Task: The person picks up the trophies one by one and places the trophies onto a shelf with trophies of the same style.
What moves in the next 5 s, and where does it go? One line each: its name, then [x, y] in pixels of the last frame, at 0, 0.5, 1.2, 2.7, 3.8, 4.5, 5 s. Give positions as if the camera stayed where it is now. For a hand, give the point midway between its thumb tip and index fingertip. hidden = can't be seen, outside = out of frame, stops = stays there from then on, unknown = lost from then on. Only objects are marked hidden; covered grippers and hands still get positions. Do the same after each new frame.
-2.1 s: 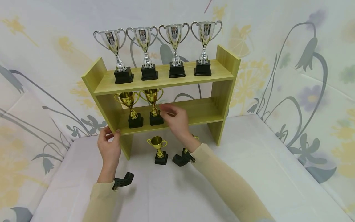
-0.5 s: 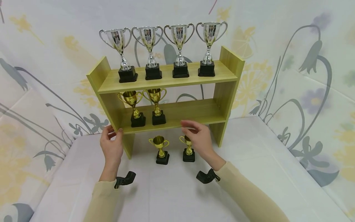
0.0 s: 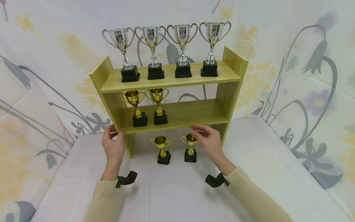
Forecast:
right hand: [193, 130] [200, 134] [196, 140] [191, 147] stops

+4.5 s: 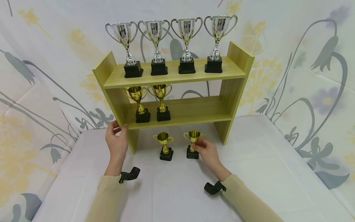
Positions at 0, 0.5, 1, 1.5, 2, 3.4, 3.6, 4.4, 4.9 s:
small gold trophy: [193, 144] [194, 143] [194, 143] [194, 142] [194, 141] [193, 138] [192, 136] [192, 131] [193, 128]
right hand: [194, 144] [195, 143] [194, 143] [194, 142] [194, 141] [193, 139] [193, 137] [192, 132] [192, 128]

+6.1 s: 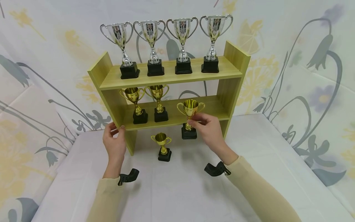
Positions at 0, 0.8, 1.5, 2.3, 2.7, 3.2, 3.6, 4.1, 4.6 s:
small gold trophy: [190, 119] [189, 112] [187, 108] [188, 106] [186, 104] [185, 102] [184, 102] stops
right hand: [190, 121] [189, 114] [188, 109] [188, 106] [186, 105] [186, 102] [184, 101] stops

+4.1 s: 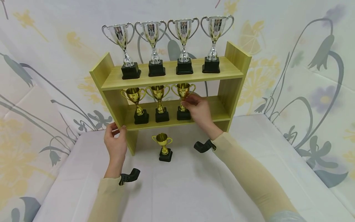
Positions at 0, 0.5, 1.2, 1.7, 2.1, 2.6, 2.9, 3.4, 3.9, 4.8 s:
right hand: [183, 101] [183, 101] [183, 101] [184, 100] [184, 100] [186, 100] [189, 103] [185, 114] [176, 130] [172, 139]

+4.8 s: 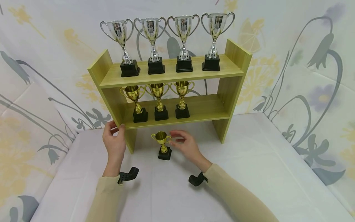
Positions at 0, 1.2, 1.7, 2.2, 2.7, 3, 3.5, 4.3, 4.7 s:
right hand: [171, 138] [165, 145] [163, 146] [163, 146] [163, 146] [163, 147] [164, 147] [166, 146] [166, 144]

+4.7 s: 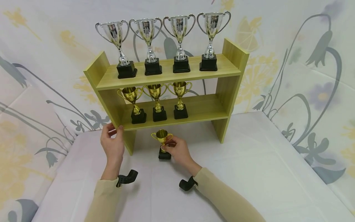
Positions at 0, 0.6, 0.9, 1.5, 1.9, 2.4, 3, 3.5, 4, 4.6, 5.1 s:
small gold trophy: [163, 144] [166, 144] [167, 143] [170, 141] [171, 140] [174, 138] [180, 137] [184, 135] [188, 132] [193, 129] [198, 125]
right hand: [165, 145] [167, 144] [168, 144] [171, 142] [172, 140] [175, 139] [181, 137] [185, 136] [189, 134] [194, 131] [199, 126]

